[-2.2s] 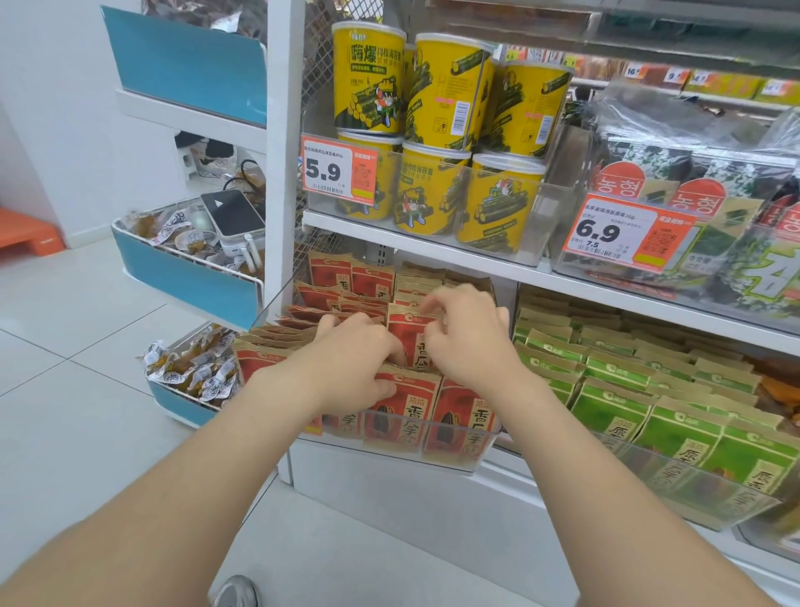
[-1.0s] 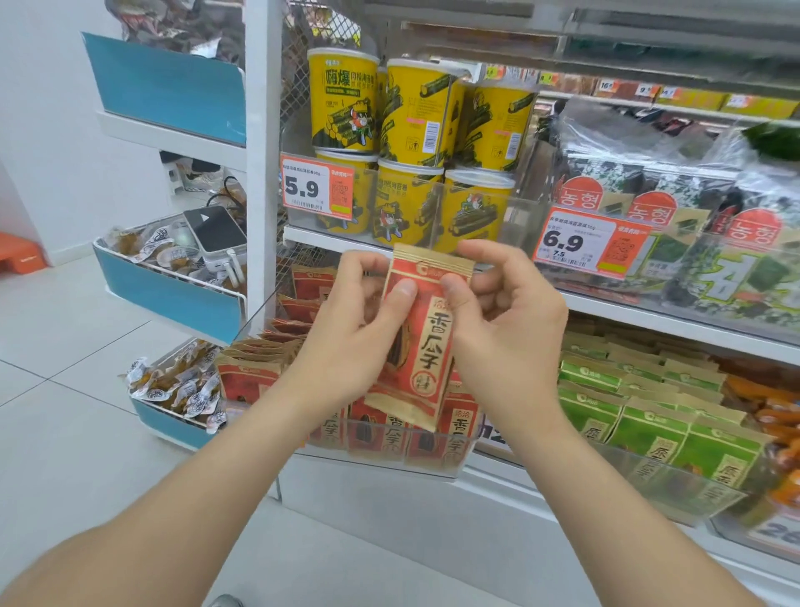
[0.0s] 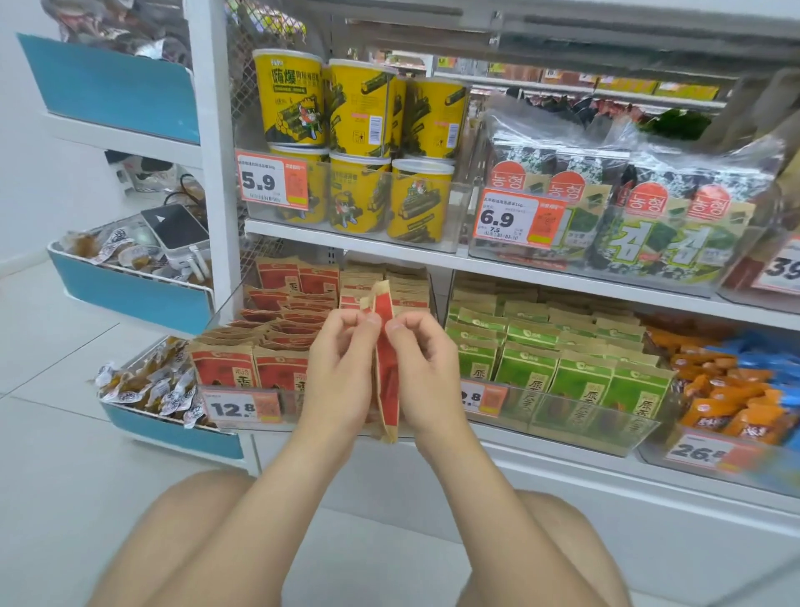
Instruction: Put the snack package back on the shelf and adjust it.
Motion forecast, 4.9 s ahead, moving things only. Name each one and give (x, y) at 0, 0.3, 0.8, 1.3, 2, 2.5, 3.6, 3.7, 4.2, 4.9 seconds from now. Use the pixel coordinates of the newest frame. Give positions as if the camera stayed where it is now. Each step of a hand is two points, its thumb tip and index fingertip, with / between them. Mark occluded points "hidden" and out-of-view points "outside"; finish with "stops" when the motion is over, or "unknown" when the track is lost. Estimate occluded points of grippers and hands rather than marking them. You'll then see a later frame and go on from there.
red sunflower seed packet: (385, 360) (382, 353) (325, 321) (386, 294) (364, 296) (350, 283) (371, 281) (370, 287) (378, 293) (381, 305)
left hand: (372, 320)/(376, 335) (366, 311)/(374, 332) (306, 291)/(322, 295) (373, 346)/(387, 293) (352, 338)/(356, 295) (330, 314)/(333, 314) (381, 330)/(350, 302) (381, 333)/(348, 304) (370, 336)/(350, 325) (368, 339)/(358, 312)
right hand: (389, 326)/(385, 336) (389, 307)/(376, 319) (336, 346)/(349, 331) (394, 306)/(388, 342) (383, 336)/(364, 337) (331, 345)/(354, 337) (391, 313)/(389, 308) (389, 316)/(384, 306) (373, 309)/(388, 321) (393, 300)/(389, 293)

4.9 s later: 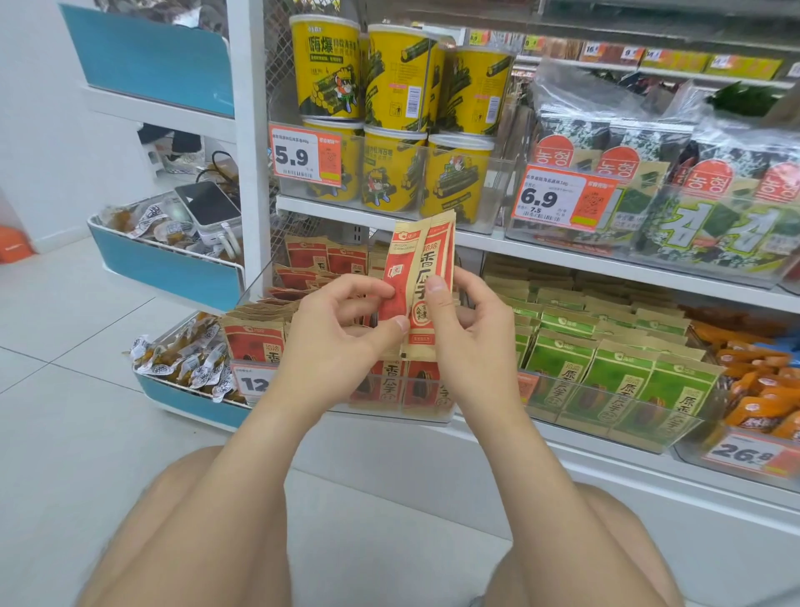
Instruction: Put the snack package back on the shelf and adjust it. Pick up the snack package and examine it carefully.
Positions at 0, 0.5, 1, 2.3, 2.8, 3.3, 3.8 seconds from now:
red sunflower seed packet: (418, 283) (400, 346) (402, 363) (364, 307) (410, 276) (415, 275) (424, 325)
left hand: (403, 317)/(394, 290) (409, 302)/(374, 305) (388, 308)/(391, 318) (332, 260)/(348, 282) (415, 324)/(416, 272) (389, 295)/(409, 273) (388, 312)/(406, 319)
right hand: (430, 278)/(426, 271) (414, 302)/(406, 318) (423, 298)/(419, 331) (377, 338)/(372, 300) (421, 297)/(420, 314) (389, 302)/(426, 293) (455, 270)/(451, 290)

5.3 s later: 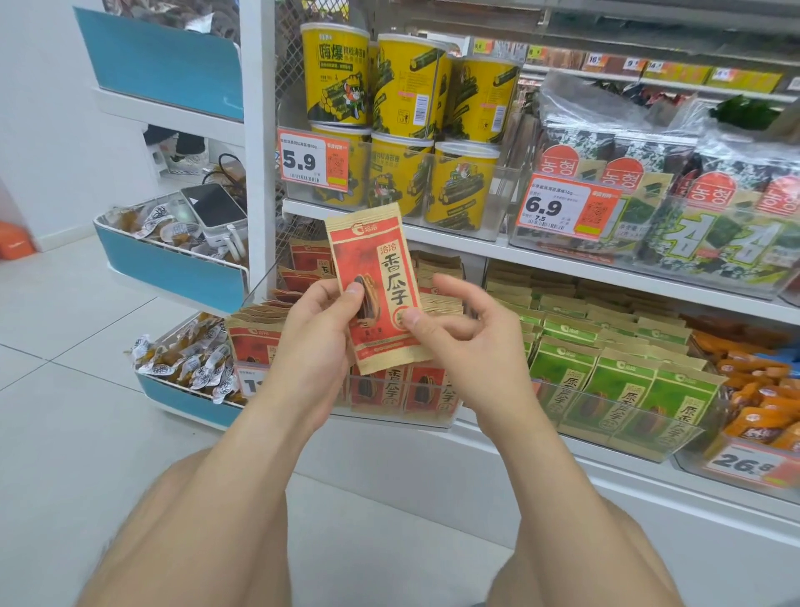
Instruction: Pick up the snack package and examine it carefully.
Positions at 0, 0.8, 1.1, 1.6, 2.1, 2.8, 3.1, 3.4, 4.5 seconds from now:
red sunflower seed packet: (378, 288) (405, 322) (413, 340) (434, 270) (387, 316) hidden hidden hidden hidden
red sunflower seed packet: hidden hidden hidden hidden hidden (384, 319) (383, 305) (418, 239) (398, 319)
left hand: (357, 288)/(370, 288) (374, 297)/(405, 298) (388, 302)/(407, 309) (382, 311)/(382, 313) (384, 340)/(373, 319) (382, 361)/(387, 324) (369, 348)/(385, 327) (339, 305)/(365, 300) (398, 268)/(412, 276)
right hand: (413, 317)/(428, 289) (426, 327)/(435, 299) (416, 329)/(422, 306) (454, 274)/(478, 264) (403, 301)/(390, 303) (400, 311)/(390, 298) (396, 282)/(388, 277) (456, 230)/(455, 215) (421, 263)/(415, 266)

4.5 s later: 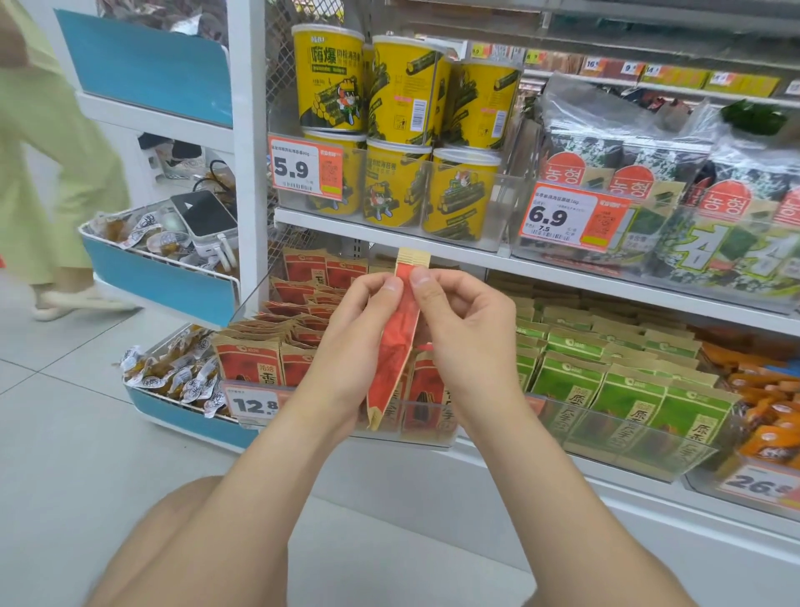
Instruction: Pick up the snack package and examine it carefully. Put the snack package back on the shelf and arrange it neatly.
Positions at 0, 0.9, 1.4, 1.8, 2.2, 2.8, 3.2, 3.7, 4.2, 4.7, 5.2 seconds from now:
red sunflower seed packet: (395, 338) (409, 274) (388, 305) (402, 336) (406, 345) (409, 360) (401, 354) (399, 289) (374, 296) (377, 266) (394, 274)
left hand: (394, 283)/(410, 291) (398, 308)/(406, 271) (369, 274)/(381, 292) (367, 299)/(399, 313) (394, 296)/(378, 272) (383, 305)/(393, 287) (382, 298)/(375, 280) (377, 286)/(384, 311) (350, 277)/(381, 311) (351, 280)/(382, 285) (392, 298)/(402, 275)
right hand: (418, 278)/(412, 282) (422, 285)/(409, 306) (372, 337)/(414, 280) (434, 288)/(419, 297) (421, 299)/(413, 290) (418, 289)/(406, 306) (418, 284)/(402, 293) (423, 297)/(406, 292) (402, 302)/(401, 342) (412, 291)/(397, 298) (412, 294)/(400, 301)

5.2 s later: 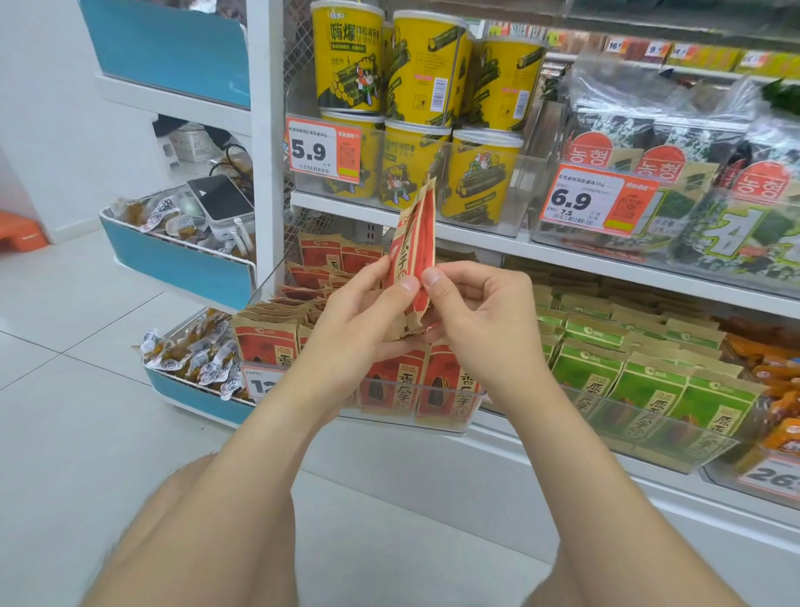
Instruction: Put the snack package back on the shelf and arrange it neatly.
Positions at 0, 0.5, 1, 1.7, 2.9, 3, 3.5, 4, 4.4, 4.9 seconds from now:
red sunflower seed packet: (414, 257) (418, 259) (407, 290) (403, 335) (409, 299) (411, 323) (411, 326) (455, 250) (405, 304) hidden
left hand: (412, 281)/(422, 258) (413, 283)/(407, 259) (410, 273)/(402, 262) (402, 276)/(413, 294) (429, 310)/(427, 263) (412, 287)/(428, 270) (388, 269)/(422, 281) (351, 283)/(366, 269) (402, 330)/(392, 329) (392, 312)/(397, 315)
right hand: (432, 277)/(420, 284) (441, 280)/(427, 282) (423, 285)/(414, 273) (430, 274)/(411, 288) (447, 256)/(429, 266) (453, 261)/(455, 248) (453, 264)/(450, 268) (474, 262)/(504, 248) (419, 293)/(412, 282) (427, 296)/(408, 295)

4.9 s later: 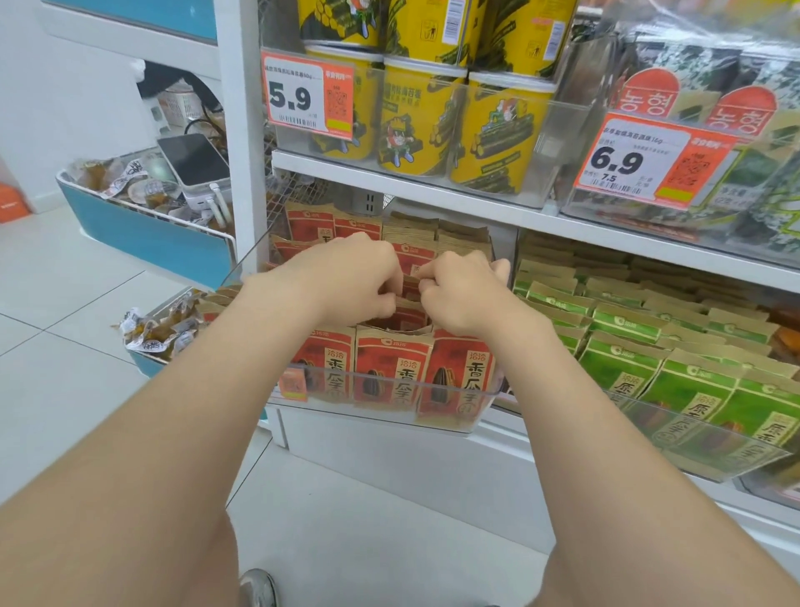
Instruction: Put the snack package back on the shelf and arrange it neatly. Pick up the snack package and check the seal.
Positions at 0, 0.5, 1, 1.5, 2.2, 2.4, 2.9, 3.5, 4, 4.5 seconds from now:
red sunflower seed packet: hidden hidden (401, 269) (391, 271) (463, 263) (454, 301) (451, 296) (425, 206) (455, 208) (417, 241)
left hand: (390, 297)/(397, 299) (398, 303)/(389, 287) (394, 298)/(404, 303) (395, 293)/(402, 297) (469, 213)/(479, 191) (458, 214)/(454, 208) (444, 207)/(456, 205) (413, 176)/(416, 173) (442, 275)/(450, 190) (403, 212)/(435, 208)
right hand: (433, 278)/(410, 276) (430, 281)/(403, 289) (422, 267)/(416, 248) (411, 253)/(400, 248) (500, 186)/(500, 188) (466, 209)/(453, 200) (469, 217)/(457, 216) (442, 233)/(446, 235) (471, 221)/(450, 261) (398, 293)/(426, 286)

